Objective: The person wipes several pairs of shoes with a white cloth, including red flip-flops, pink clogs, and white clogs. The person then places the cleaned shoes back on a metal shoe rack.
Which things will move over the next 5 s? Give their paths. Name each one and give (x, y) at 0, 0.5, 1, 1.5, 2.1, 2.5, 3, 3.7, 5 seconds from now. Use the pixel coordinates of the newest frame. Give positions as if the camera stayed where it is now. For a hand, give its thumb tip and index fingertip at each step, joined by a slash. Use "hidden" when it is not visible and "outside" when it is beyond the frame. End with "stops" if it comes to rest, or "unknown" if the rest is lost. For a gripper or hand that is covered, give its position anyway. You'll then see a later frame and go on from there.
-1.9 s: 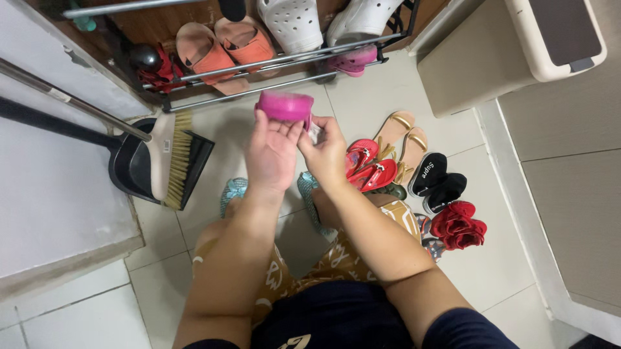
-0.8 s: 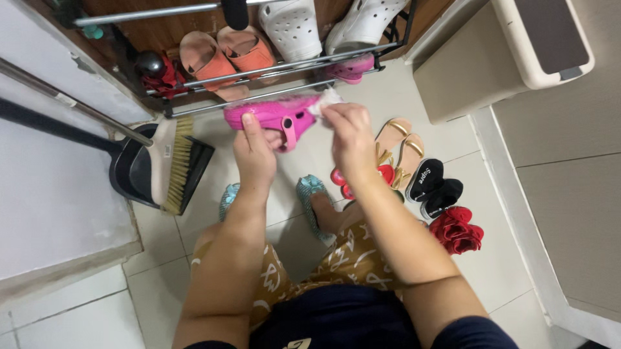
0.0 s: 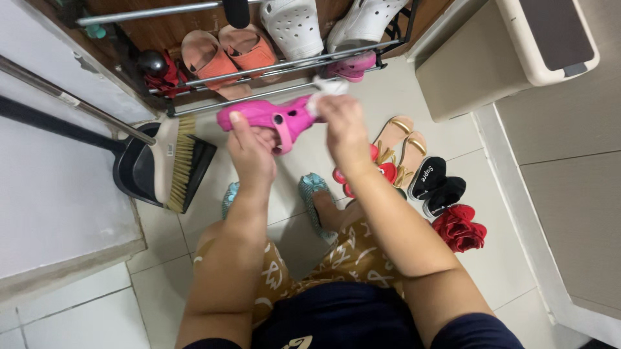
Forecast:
pink clog with cartoon charm: (276, 118) (278, 109) (278, 97) (273, 109) (275, 116) (288, 108) (285, 100) (289, 106) (270, 92)
white cloth: (326, 93) (298, 100) (294, 114) (302, 95) (316, 96) (306, 110) (315, 119) (315, 106) (305, 136)
left hand: (229, 116)/(253, 129) (264, 111)/(257, 102) (254, 110)/(248, 104) (266, 117)/(248, 110) (260, 116)/(256, 111) (280, 118)/(272, 106) (260, 108)/(272, 95) (261, 112)/(273, 101) (227, 107)/(248, 92)
right hand: (325, 117)/(316, 103) (305, 131)/(293, 117) (284, 147)/(272, 126) (314, 111)/(304, 93) (326, 109)/(317, 92) (317, 129)/(305, 114) (326, 115)/(323, 102) (329, 120)/(319, 105) (317, 139)/(312, 127)

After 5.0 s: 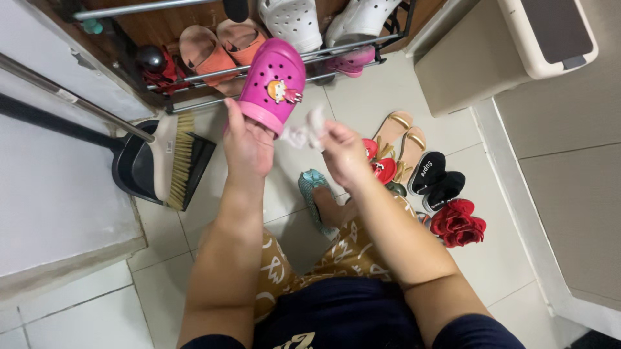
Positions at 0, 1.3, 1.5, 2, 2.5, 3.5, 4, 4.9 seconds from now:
pink clog with cartoon charm: (271, 87) (283, 91) (283, 91) (293, 92) (310, 99) (305, 107) (304, 112) (300, 107)
white cloth: (306, 132) (303, 131) (316, 103) (310, 117) (331, 93) (319, 131) hidden hidden
left hand: (227, 102)/(249, 87) (248, 105)/(259, 90) (263, 111)/(263, 94) (269, 112)/(269, 94) (300, 120)/(305, 113) (307, 120)/(316, 103) (313, 133)/(322, 121) (311, 127)/(319, 110)
right hand: (318, 135)/(313, 123) (315, 152)/(303, 135) (326, 132)/(322, 114) (302, 150)/(314, 119) (331, 116)/(336, 101) (327, 167)/(321, 152) (311, 155)/(308, 148) (319, 165)/(320, 160)

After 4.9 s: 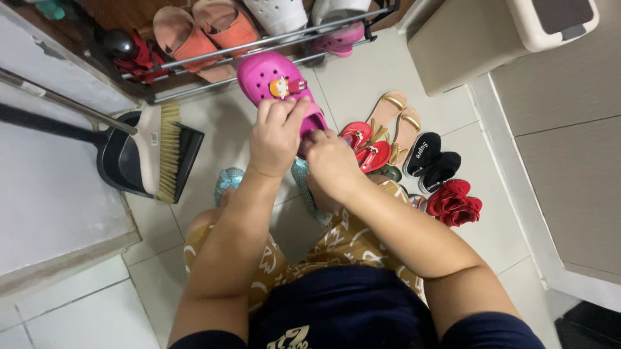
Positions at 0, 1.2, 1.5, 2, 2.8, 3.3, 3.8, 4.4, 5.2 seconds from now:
pink clog with cartoon charm: (279, 93) (278, 99) (282, 103) (314, 117) (333, 121) (322, 141) stops
plain pink clog: (339, 39) (339, 39) (339, 39) (339, 39) (339, 39) (339, 39) (360, 47) (306, 34) (235, 70)
white cloth: hidden (318, 142) (348, 127) (346, 152) (340, 91) (338, 69) (350, 82) (325, 78) (294, 126)
left hand: (298, 114)/(305, 96) (287, 114)/(295, 94) (283, 108)/(291, 92) (327, 128)/(332, 100) (268, 137)/(264, 114) (266, 139)/(262, 117) (268, 139)/(262, 120) (305, 142)/(304, 119) (216, 93)/(219, 79)
right hand: (310, 154)/(310, 148) (332, 143)/(319, 138) (363, 124)/(349, 120) (336, 126)/(344, 114) (341, 127)/(349, 122) (355, 69)/(353, 66) (358, 78)/(356, 70) (331, 72)/(326, 53) (300, 96)/(291, 92)

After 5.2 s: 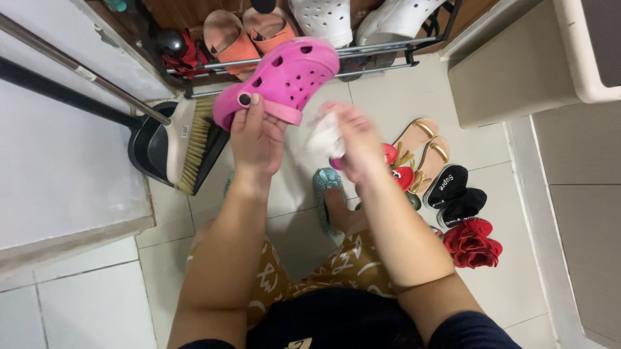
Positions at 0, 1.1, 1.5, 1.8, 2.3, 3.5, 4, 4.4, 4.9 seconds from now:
plain pink clog: (281, 84) (288, 102) (270, 98) (267, 98) (271, 110) (280, 102) (272, 101) (262, 92) (256, 94)
white cloth: (323, 139) (345, 90) (334, 89) (296, 101) (314, 92) (348, 88) (321, 93) (312, 104) (329, 94)
left hand: (254, 98)/(259, 85) (302, 128)/(300, 120) (282, 122)/(273, 100) (263, 115)/(264, 98) (303, 130)/(303, 117) (282, 122)/(274, 102) (275, 117)/(265, 99) (250, 107)/(240, 89) (242, 108)/(235, 96)
right hand: (334, 110)/(326, 105) (353, 97)/(346, 76) (340, 103)/(330, 87) (306, 126)/(292, 112) (328, 113)/(316, 95) (355, 105)/(349, 80) (340, 103)/(334, 82) (332, 119)/(322, 98) (346, 113)/(336, 94)

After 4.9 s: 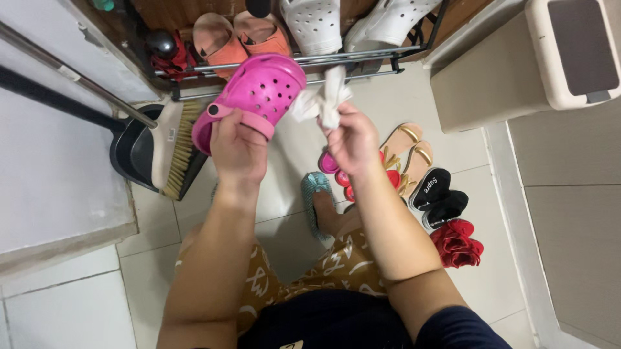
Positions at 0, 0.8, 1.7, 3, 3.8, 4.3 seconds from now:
plain pink clog: (251, 100) (272, 132) (299, 103) (291, 92) (274, 85) (277, 90)
white cloth: (323, 101) (305, 105) (331, 73) (342, 88) (295, 122) (308, 116)
left hand: (235, 113)/(229, 100) (298, 137)/(303, 135) (302, 134)/(299, 119) (275, 114)/(278, 95) (257, 109)/(261, 94) (300, 127)/(299, 114)
right hand: (340, 121)/(330, 101) (335, 122)/(323, 100) (344, 111)/(336, 103) (338, 109)/(340, 93) (295, 138)/(292, 128) (309, 127)/(305, 115)

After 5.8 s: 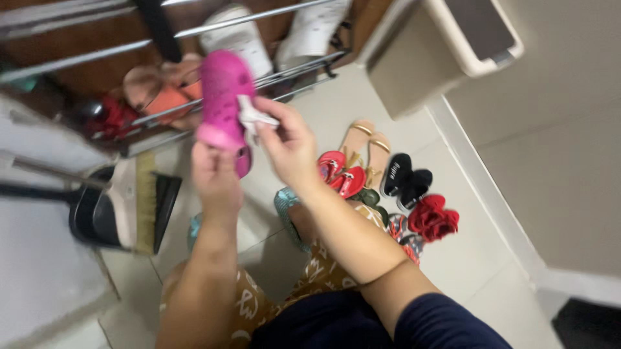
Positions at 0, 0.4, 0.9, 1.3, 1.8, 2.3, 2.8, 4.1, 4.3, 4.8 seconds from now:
plain pink clog: (225, 107) (206, 111) (200, 106) (203, 107) (227, 120) (226, 128) (231, 117) (203, 141) (186, 149) (182, 149)
white cloth: (254, 115) (239, 160) (239, 156) (220, 120) (242, 87) (262, 80) (248, 89) (259, 130) (210, 121) (218, 123)
left hand: (227, 149)/(219, 131) (199, 144)/(203, 126) (188, 136)/(193, 126) (196, 142)/(204, 131) (242, 142)/(244, 142) (249, 150)/(244, 147) (223, 139)/(228, 130) (218, 138)/(229, 140) (221, 145)/(231, 144) (209, 145)/(219, 138)
right hand: (261, 128)/(261, 108) (247, 177)/(235, 166) (251, 176)/(232, 164) (233, 147)/(213, 130) (258, 114)/(246, 96) (277, 104)/(261, 83) (271, 113)/(252, 97) (254, 145)/(252, 129) (239, 155)/(219, 134) (238, 157)/(215, 138)

